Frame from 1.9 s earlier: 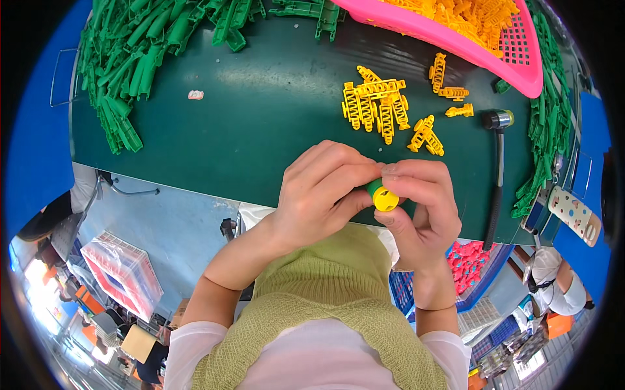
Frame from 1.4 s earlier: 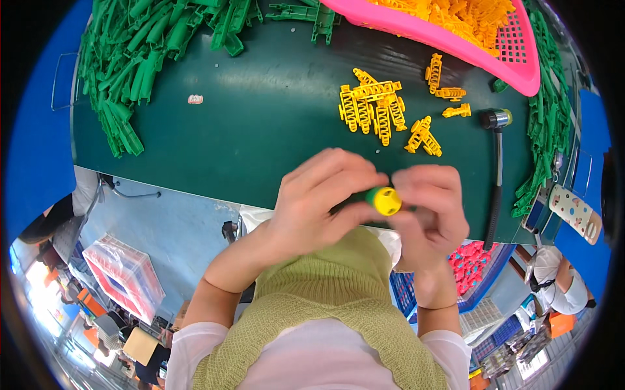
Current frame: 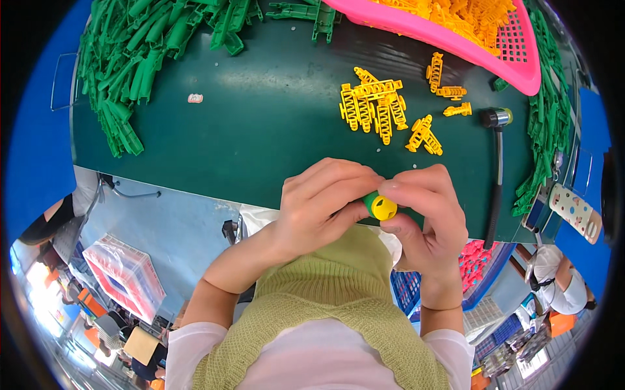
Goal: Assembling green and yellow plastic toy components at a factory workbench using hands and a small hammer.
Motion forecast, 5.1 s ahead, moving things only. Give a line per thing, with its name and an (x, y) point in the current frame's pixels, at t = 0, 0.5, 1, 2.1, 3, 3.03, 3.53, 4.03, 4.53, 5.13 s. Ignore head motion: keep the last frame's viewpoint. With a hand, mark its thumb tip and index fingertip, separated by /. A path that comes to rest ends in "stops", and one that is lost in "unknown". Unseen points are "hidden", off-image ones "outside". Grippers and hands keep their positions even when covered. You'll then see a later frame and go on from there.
round yellow cap: (384, 208) (379, 214) (379, 213) (372, 216) (434, 259) (434, 260) hidden hidden hidden hidden
heap of green plastic half-shells: (549, 112) (549, 112) (549, 112) (549, 112) (549, 112) (549, 112) (549, 112) (531, 96) (508, 79) (543, 113)
left hand: (360, 198)/(371, 183) (360, 195)/(372, 184) (360, 204)/(374, 182) (367, 234)/(387, 187) (348, 208)/(380, 180) (352, 208)/(378, 182) (307, 182)/(310, 165) (311, 173)/(315, 167) (307, 179)/(315, 177) (315, 173)/(317, 174)
right hand: (370, 223)/(378, 193) (365, 225)/(378, 200) (363, 223)/(378, 200) (375, 220)/(358, 189) (429, 263)/(419, 243) (429, 265)/(425, 252) (550, 171)/(554, 159) (540, 113)/(539, 102) outside (504, 38)/(498, 30)

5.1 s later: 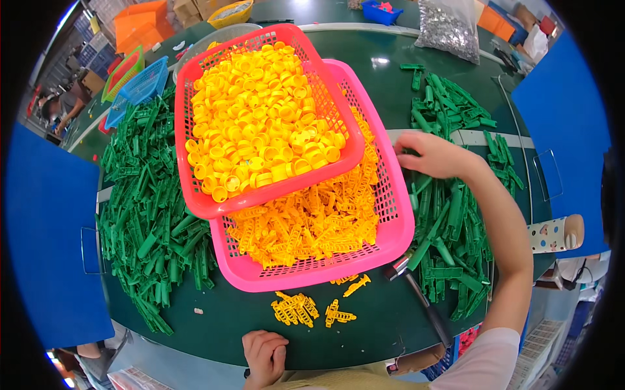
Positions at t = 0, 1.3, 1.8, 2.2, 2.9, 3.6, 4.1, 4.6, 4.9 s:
heap of green plastic half-shells: (451, 214) (439, 197) (442, 202) (439, 203) (440, 203) (441, 203) (439, 210) (440, 206) (441, 203)
right hand: (398, 162)/(394, 153) (422, 130)/(422, 120) (406, 118)/(410, 103) (408, 124)/(413, 114) (412, 120)/(415, 119) (418, 116)/(414, 103) (363, 123)/(358, 111) (394, 154)/(378, 130) (423, 102)/(442, 92)

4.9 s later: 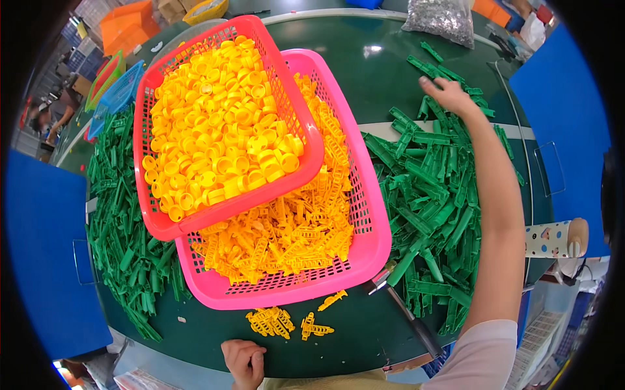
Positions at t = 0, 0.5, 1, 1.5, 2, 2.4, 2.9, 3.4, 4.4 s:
heap of green plastic half-shells: (432, 200) (430, 201) (429, 209) (436, 235) (443, 213) (435, 216) (336, 335) stops
green plastic half-shell: hidden hidden hidden hidden hidden hidden hidden (167, 304) (276, 354)
left hand: (257, 351)/(259, 354) (259, 350)/(260, 352) (258, 349)/(260, 351) (256, 346)/(259, 348) (261, 344)/(263, 348) (263, 345)/(265, 348) (222, 335)/(216, 333) (177, 312)/(170, 312) (279, 359)/(271, 355)
right hand: (410, 89)/(430, 78) (413, 127)/(411, 114) (378, 119)/(380, 109) (379, 164)/(372, 145) (475, 145)/(472, 139) (471, 175)/(467, 158) (407, 315)/(399, 299) (334, 340)/(329, 329) (195, 136)/(219, 90)

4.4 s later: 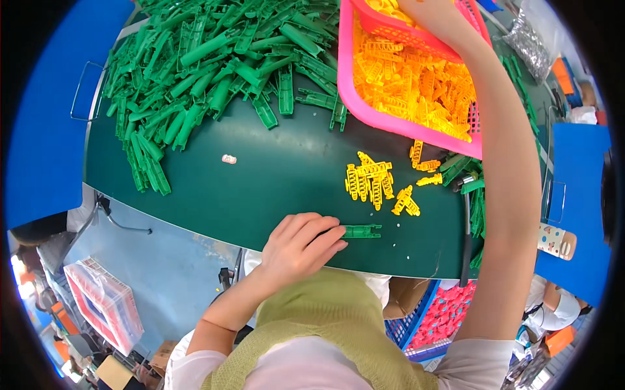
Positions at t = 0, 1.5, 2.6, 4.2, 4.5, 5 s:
handful of round yellow caps: hidden (303, 141) (333, 150) (321, 152) stops
left hand: (338, 243)/(341, 231) (333, 237)/(334, 229) (336, 179)/(338, 133) (328, 250)/(334, 225) (325, 244)/(331, 222) (321, 236)/(324, 222)
right hand: outside (296, 165)/(298, 156) (463, 215)/(464, 205) (417, 213)/(425, 197) (419, 214)/(418, 196) (416, 210)/(421, 199)

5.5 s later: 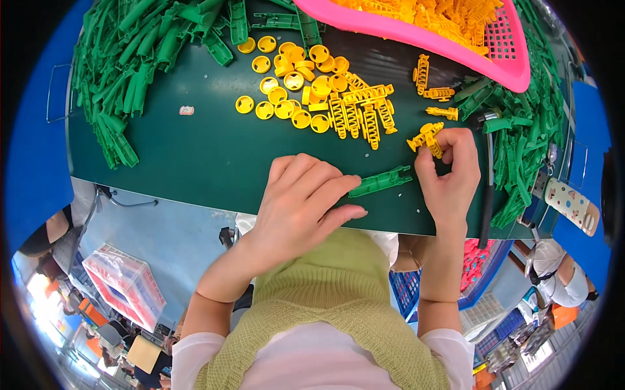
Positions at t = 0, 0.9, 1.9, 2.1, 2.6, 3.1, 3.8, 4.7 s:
green plastic half-shell: (379, 181) (371, 216) (350, 193) (350, 195) (351, 192) (343, 187) stops
yellow zigzag spring insert: (434, 145) (448, 169) (399, 183) (395, 189) (396, 183) (351, 192) (343, 191) (344, 193)
left hand: (352, 212)/(355, 186) (358, 208)/(381, 191) (316, 205)/(319, 180) (325, 211)/(330, 182) (323, 207)/(328, 188) (324, 203)/(328, 180) stops
right hand: (429, 149)/(437, 143) (441, 167)/(449, 147) (406, 192)/(414, 182) (403, 196)/(409, 188) (394, 198)/(402, 186) (362, 204)/(358, 183) (362, 209)/(349, 184) (360, 206)/(346, 182)

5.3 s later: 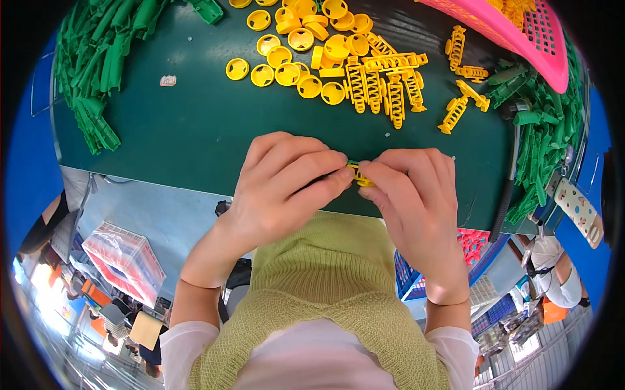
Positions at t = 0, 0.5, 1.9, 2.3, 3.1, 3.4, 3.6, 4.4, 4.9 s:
green plastic half-shell: (355, 168) (356, 171) (470, 172) stops
yellow zigzag spring insert: (361, 176) (361, 178) (468, 171) stops
green plastic half-shell: (206, 10) (206, 10) (178, 115) (349, 173) (330, 167) (324, 164) (324, 165) (315, 168) (317, 169)
yellow zigzag spring insert: (453, 115) (453, 115) (453, 115) (458, 123) (389, 150) (384, 142) (349, 171) (322, 168) (321, 169)
left hand: (333, 187)/(342, 174) (335, 189)/(348, 182) (208, 148)/(190, 141) (297, 203)/(303, 195) (327, 179)/(332, 141) (298, 179)/(304, 149) (312, 180)/(315, 142) (309, 180)/(305, 158) (311, 180)/(306, 168)
right hand: (372, 192)/(365, 171) (366, 186)/(367, 168) (456, 131)/(466, 119) (452, 128)/(464, 124) (397, 170)/(408, 158) (397, 159)/(394, 135) (374, 182)/(363, 160) (352, 176)/(332, 160) (350, 177)/(332, 161)

